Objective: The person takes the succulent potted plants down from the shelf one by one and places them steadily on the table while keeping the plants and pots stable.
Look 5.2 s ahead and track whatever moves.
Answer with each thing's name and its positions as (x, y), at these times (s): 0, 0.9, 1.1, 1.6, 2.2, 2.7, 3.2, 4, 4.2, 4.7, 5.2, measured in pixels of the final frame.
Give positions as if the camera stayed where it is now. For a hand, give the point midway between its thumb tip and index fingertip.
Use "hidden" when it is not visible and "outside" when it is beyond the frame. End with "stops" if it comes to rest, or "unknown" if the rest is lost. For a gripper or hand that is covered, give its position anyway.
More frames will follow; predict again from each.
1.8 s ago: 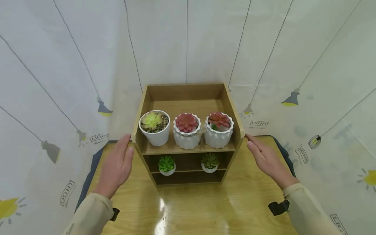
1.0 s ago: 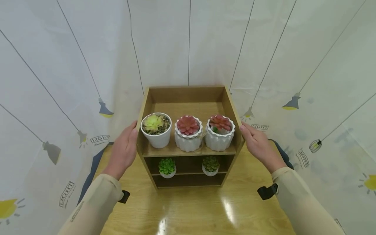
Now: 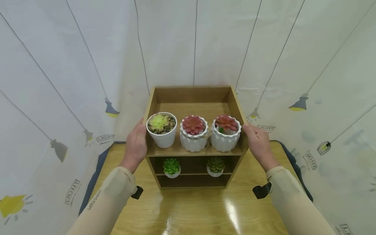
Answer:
right hand: (242, 123) (243, 124) (244, 124) (245, 124) (247, 123) (248, 123) (245, 124) (231, 124) (228, 126) (227, 126) (225, 127)

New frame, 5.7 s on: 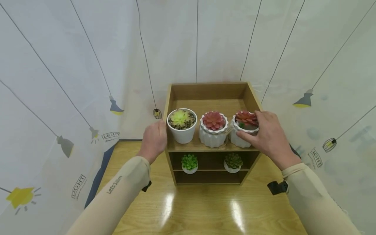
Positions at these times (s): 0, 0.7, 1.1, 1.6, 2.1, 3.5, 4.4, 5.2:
red and green succulent in white ribbed pot: (245, 128) (248, 128) (253, 129) (258, 131) (265, 137) (268, 167) (260, 179) (252, 185)
right hand: (243, 123) (246, 122) (252, 124) (257, 127) (265, 134) (268, 163) (258, 174) (250, 181)

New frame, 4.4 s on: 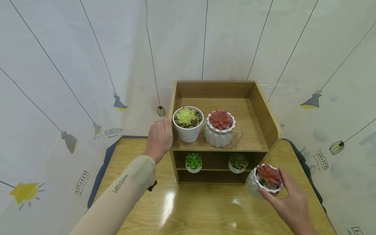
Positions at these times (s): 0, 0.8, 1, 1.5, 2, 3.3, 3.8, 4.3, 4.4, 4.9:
red and green succulent in white ribbed pot: (265, 181) (257, 187) (256, 188) (251, 190) (249, 192) (244, 194) stops
right hand: (264, 176) (254, 182) (254, 183) (250, 185) (248, 186) (243, 189) stops

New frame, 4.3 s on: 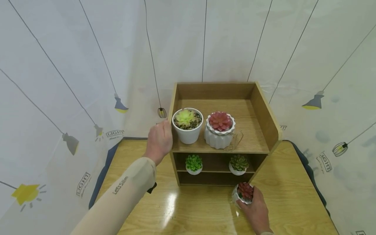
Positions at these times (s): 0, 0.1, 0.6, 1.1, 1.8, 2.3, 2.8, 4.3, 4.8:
right hand: (244, 189) (244, 189) (245, 190) (246, 186) (241, 176) (240, 168) (239, 155) (225, 131) (221, 125)

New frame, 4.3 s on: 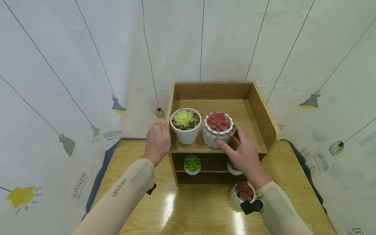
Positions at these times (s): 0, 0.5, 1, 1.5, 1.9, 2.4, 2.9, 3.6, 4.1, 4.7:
pinkish red succulent in white ribbed pot: (218, 129) (218, 129) (218, 129) (217, 129) (217, 129) (219, 130) (222, 134) (231, 150) (234, 158) (233, 167)
right hand: (224, 131) (219, 125) (217, 125) (215, 123) (214, 123) (215, 126) (218, 131) (225, 143) (229, 152) (229, 161)

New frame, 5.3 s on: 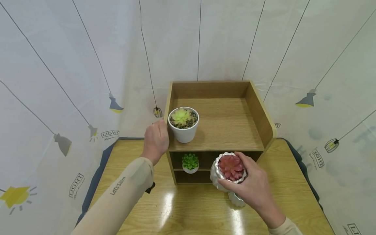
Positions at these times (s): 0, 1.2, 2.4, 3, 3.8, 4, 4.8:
pinkish red succulent in white ribbed pot: (229, 171) (223, 182) (222, 185) (220, 187) (217, 189) (216, 190) (214, 191)
right hand: (225, 164) (221, 176) (220, 178) (219, 180) (215, 182) (215, 184) (214, 185)

